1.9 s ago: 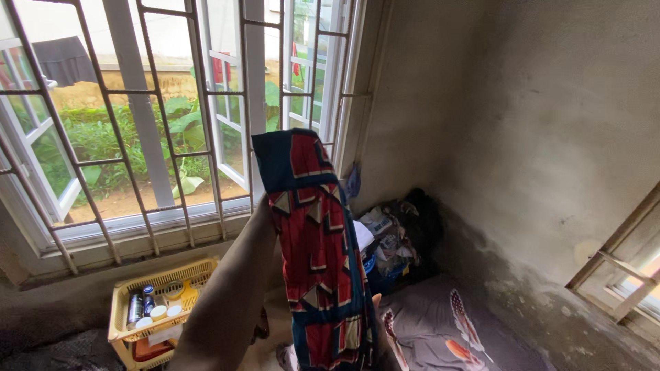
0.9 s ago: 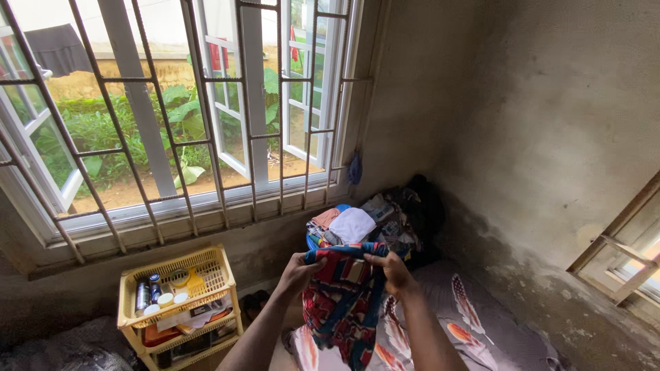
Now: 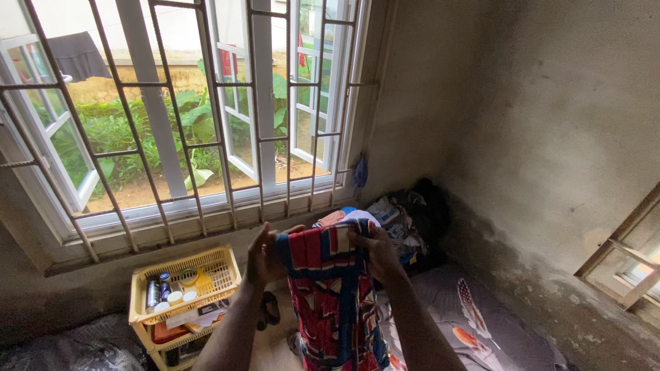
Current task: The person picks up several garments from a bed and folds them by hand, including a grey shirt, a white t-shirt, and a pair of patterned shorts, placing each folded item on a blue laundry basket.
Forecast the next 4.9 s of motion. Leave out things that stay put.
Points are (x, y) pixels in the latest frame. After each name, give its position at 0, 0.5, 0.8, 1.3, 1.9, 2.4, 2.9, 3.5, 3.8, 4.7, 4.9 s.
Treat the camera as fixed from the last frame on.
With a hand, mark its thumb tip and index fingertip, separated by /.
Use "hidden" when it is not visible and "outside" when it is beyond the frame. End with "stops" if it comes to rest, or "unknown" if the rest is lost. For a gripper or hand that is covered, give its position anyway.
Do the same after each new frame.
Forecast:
red and blue patterned shorts: (332, 294) (331, 287) (339, 312) (326, 328) (334, 323) (340, 317) (325, 323) (328, 333) (340, 302) (316, 334) (316, 327)
left hand: (276, 227)/(309, 231) (301, 272)/(320, 273) (312, 292)/(330, 295) (286, 267)/(316, 276) (309, 304)/(297, 285) (328, 297)/(327, 278) (311, 293)/(314, 276) (294, 303)/(291, 293) (306, 326)/(315, 338) (290, 330)/(303, 320) (292, 314)/(306, 319)
right hand: (350, 233)/(347, 231) (368, 212)/(360, 210) (376, 240)/(364, 246) (361, 316)/(355, 312) (353, 294)/(350, 286) (370, 260)/(364, 259) (377, 295)/(347, 294) (349, 316)/(350, 300) (360, 307)/(367, 288) (347, 314)/(326, 318) (336, 317)/(330, 307)

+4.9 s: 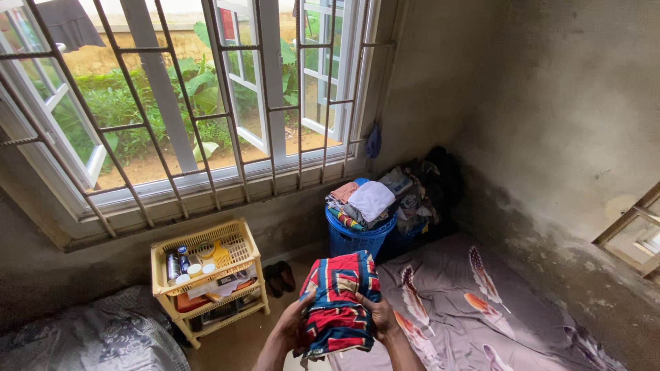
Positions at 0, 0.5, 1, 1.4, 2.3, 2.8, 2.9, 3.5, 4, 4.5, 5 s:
red and blue patterned shorts: (338, 304) (340, 288) (359, 274) (375, 263) (362, 224) (358, 207) (359, 205) (353, 206) (350, 200) stops
left hand: (315, 292)/(327, 296) (313, 290)/(325, 277) (334, 240)/(350, 249) (362, 250)/(363, 249) (350, 211)/(351, 213) (345, 199)/(348, 198) (344, 197)/(348, 191) (341, 188)/(341, 183) (356, 192)/(356, 185) (355, 195)/(354, 183) (356, 210)/(354, 192)
right hand: (357, 295)/(351, 285) (391, 259)/(375, 254) (377, 252)/(372, 249) (392, 240)/(384, 241) (377, 214)/(376, 212) (377, 200)/(377, 199) (377, 201)/(378, 200) (367, 208)/(377, 207) (353, 205)/(367, 198) (359, 202)/(371, 194) (365, 208)/(377, 200)

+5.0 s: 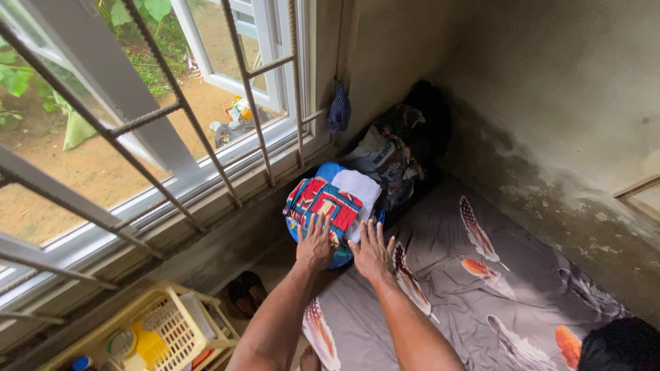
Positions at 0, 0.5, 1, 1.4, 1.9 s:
left hand: (337, 246)/(327, 216) (364, 297)/(348, 260) (390, 342)/(380, 297) outside/(429, 363) outside
right hand: (350, 242)/(365, 220) (374, 286)/(389, 260) (406, 337)/(427, 309) outside outside

